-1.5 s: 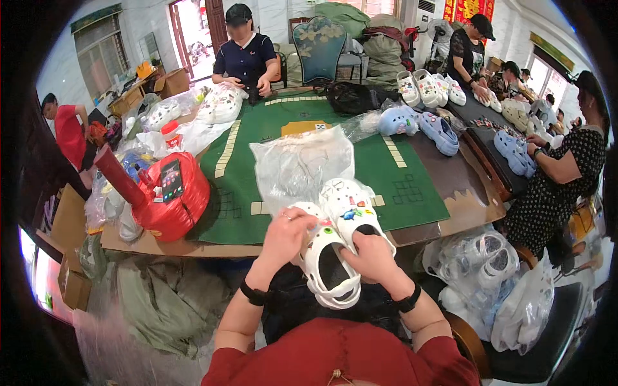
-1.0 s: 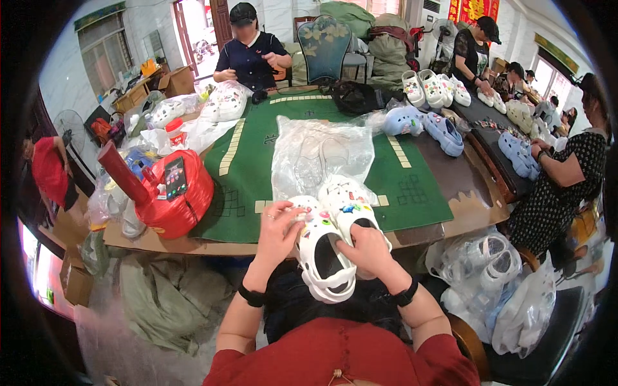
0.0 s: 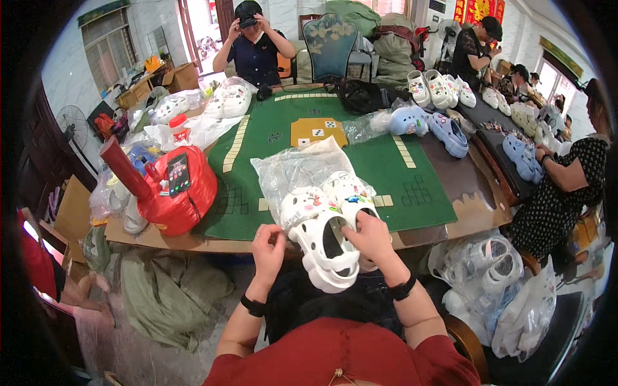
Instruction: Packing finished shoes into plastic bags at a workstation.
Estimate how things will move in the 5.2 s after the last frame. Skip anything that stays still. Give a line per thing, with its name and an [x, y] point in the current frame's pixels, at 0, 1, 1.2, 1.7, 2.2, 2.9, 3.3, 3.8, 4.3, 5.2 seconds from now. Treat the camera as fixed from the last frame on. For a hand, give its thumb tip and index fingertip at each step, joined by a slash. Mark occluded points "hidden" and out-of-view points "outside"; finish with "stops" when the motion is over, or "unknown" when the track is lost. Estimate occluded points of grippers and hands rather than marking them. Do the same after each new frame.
pair of white clogs with charms: [331, 227] [328, 224] [329, 221] [329, 212] [332, 213] [337, 198] [336, 204] [335, 199] [334, 196] [332, 194]
clear plastic bag: [299, 169] [306, 165] [310, 163] [327, 160] [340, 164] [329, 174] [329, 177] [332, 176] stops
left hand: [282, 232]/[280, 228] [321, 280]/[286, 223] [311, 258]/[285, 212] [307, 247]/[280, 205] [287, 230]/[279, 211] [287, 220]/[289, 214] [319, 250]/[296, 211] [323, 245]/[291, 199] [322, 228]/[289, 191] [310, 211]/[286, 175]
right hand: [343, 228]/[356, 229] [371, 201]/[372, 197] [371, 196]/[373, 196] [378, 190]/[378, 188] [377, 222]/[383, 206] [319, 247]/[323, 211] [362, 241]/[380, 196] [356, 242]/[372, 192] [356, 229]/[378, 188] [354, 227]/[376, 180]

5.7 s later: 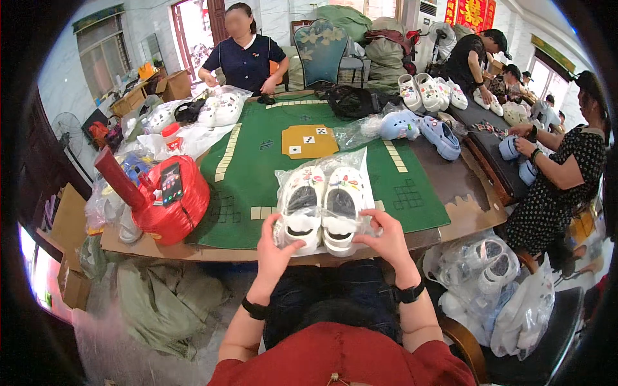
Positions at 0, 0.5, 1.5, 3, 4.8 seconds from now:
clear plastic bag: [323, 198] [328, 209] [332, 201] [331, 209] [333, 208]
left hand: [300, 243]/[280, 217] [299, 243]/[288, 224] [287, 246]/[276, 222] [273, 255]/[265, 239] [303, 260]/[305, 255]
right hand: [355, 240]/[364, 212] [388, 235]/[392, 217] [341, 244]/[354, 211] [391, 246]/[394, 238] [395, 251]/[404, 245]

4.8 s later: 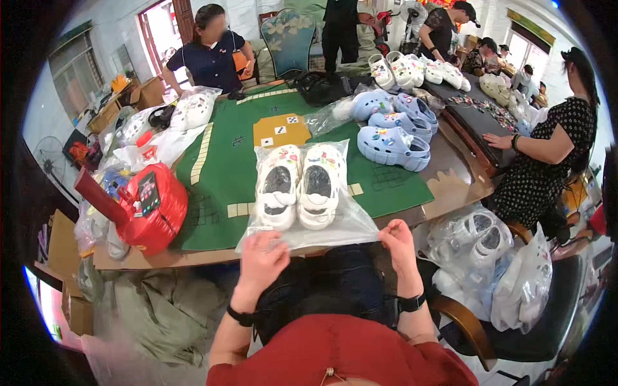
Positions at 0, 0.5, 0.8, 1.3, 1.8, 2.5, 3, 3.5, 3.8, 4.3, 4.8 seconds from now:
pair of white clogs with charms: [299, 186] [299, 186] [308, 184] [304, 187] [416, 197] [477, 189] [475, 184] stops
clear plastic bag: [303, 198] [303, 200] [318, 195] [313, 194] [418, 203] [475, 190] stops
light blue clog with charms: [393, 149] [393, 149] [393, 149] [393, 149] [393, 149] [393, 149] [371, 154] [286, 193] [291, 199] [288, 199] [276, 197]
light blue clog with charms: [401, 124] [401, 124] [401, 124] [401, 124] [401, 124] [401, 124] [401, 124] [401, 124] [369, 153] [352, 172] [319, 188]
left hand: [284, 253]/[285, 247] [246, 266]/[241, 255] [250, 229]/[248, 213] [252, 237]/[262, 231] [265, 242]/[267, 239] [271, 245]/[271, 245] [275, 249]/[275, 247] [297, 245]/[258, 209] [317, 243]/[294, 211] [308, 241]/[287, 227] [294, 242]/[275, 221]
right hand: [378, 234]/[387, 226] [380, 222]/[386, 216] [299, 230]/[313, 194] [291, 242]/[297, 209] [398, 248]/[424, 217] [445, 185]/[464, 158] [371, 167]/[378, 159] [291, 231]/[290, 215] [343, 195]/[344, 167] [348, 207]/[366, 194] [320, 234]/[334, 214]

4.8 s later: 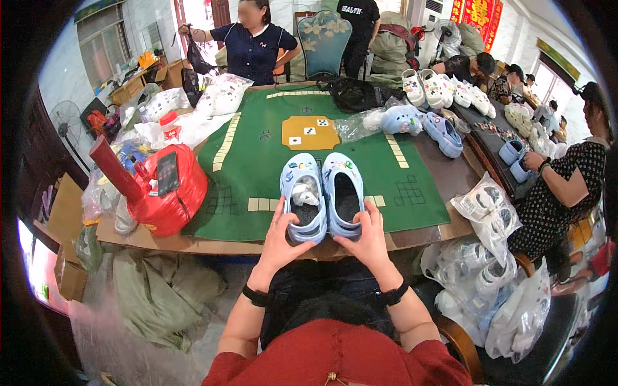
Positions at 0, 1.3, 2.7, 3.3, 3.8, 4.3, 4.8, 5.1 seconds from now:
light blue clog with charms: [303, 197] [299, 192] [296, 180] stops
clear plastic bag: [304, 192] [300, 190] [321, 240] [312, 232] [310, 207] [330, 198] [279, 234] [258, 115]
left hand: [312, 244]/[296, 220] [312, 239]/[280, 204] [236, 232]/[249, 219] [220, 201]/[226, 186] [263, 222]/[247, 192] [254, 242]/[225, 209] [260, 220]/[272, 200] [210, 85]/[196, 83]
right hand: [339, 239]/[356, 221] [305, 203]/[308, 199] [421, 229]/[430, 212] [436, 215]/[436, 217] [379, 248]/[382, 230] [384, 204]/[384, 197] [321, 249]/[308, 224] [323, 188]/[340, 183]

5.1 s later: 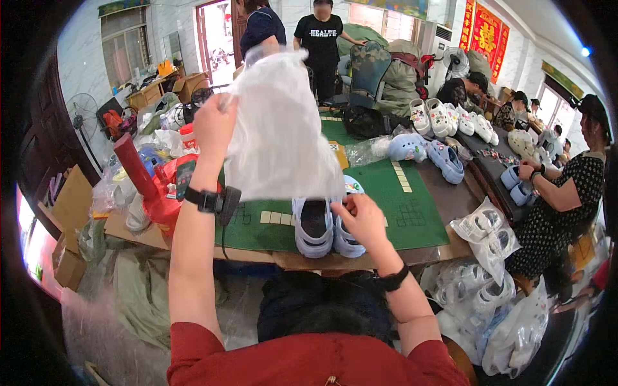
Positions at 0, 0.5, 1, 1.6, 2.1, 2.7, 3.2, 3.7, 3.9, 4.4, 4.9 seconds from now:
light blue clog with charms: [314, 227] [340, 234] [405, 265] [349, 280] [336, 268] [334, 253] [324, 237] [313, 237] [314, 239] [308, 227] [301, 219]
light blue clog with charms: [350, 220] [378, 222] [437, 252] [374, 243] [358, 237] [366, 229] [363, 222] [351, 231] [351, 231] [351, 231] [343, 232]
clear plastic bag: [278, 135] [329, 154] [324, 195] [321, 190] [320, 194] [313, 191] [310, 183] [310, 180] [310, 180] [320, 180] [320, 180]
left hand: [239, 103]/[226, 100] [305, 185]/[307, 167] [322, 238]/[323, 227] [310, 227]/[316, 207] [304, 242]/[309, 219] [297, 238]/[298, 225] [299, 238]/[303, 227] [311, 276]/[289, 230] [318, 293]/[292, 233] [310, 262]/[286, 220] [328, 290]/[336, 254]
right hand: [333, 205]/[348, 202] [361, 231]/[374, 227] [426, 272]/[433, 267] [377, 278]/[384, 267] [357, 262]/[365, 253] [355, 249]/[369, 247] [340, 238]/[356, 235] [374, 212]/[378, 201] [368, 209]/[368, 196] [372, 210]/[374, 208] [367, 214]/[371, 208]

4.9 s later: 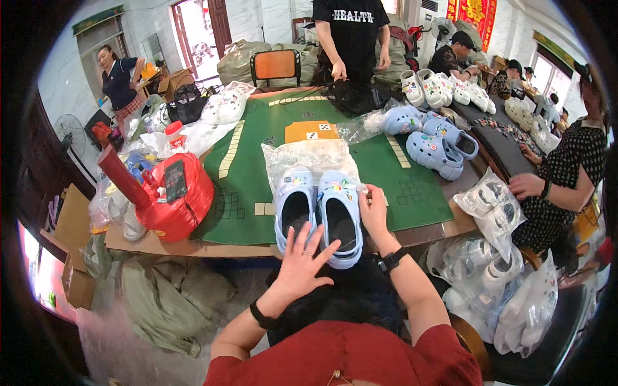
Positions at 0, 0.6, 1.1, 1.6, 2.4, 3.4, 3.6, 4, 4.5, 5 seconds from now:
light blue clog with charms: [295, 207] [293, 206] [297, 211] [307, 194] [309, 182] [304, 193] stops
light blue clog with charms: [340, 218] [333, 205] [341, 198] [348, 188] [351, 180] [350, 194] stops
clear plastic bag: [311, 164] [328, 167] [326, 171] [325, 179] [331, 193] [328, 203] [330, 205] [330, 206] [330, 206] [337, 199]
left hand: [330, 279]/[334, 242] [330, 250]/[313, 223] [273, 213]/[268, 198] [276, 223]/[277, 221] [312, 218]/[288, 193] [268, 248]/[269, 233] [273, 251]/[266, 228] [376, 260]/[384, 243] [385, 250]/[388, 244] [298, 243]/[299, 238]
right hand: [364, 195]/[368, 188] [358, 193]/[359, 187] [328, 261]/[324, 228] [318, 232]/[321, 211] [351, 214]/[372, 197] [392, 236]/[391, 246] [391, 242]/[389, 251] [393, 242]/[389, 250] [395, 241]/[390, 247] [408, 230]/[407, 236]

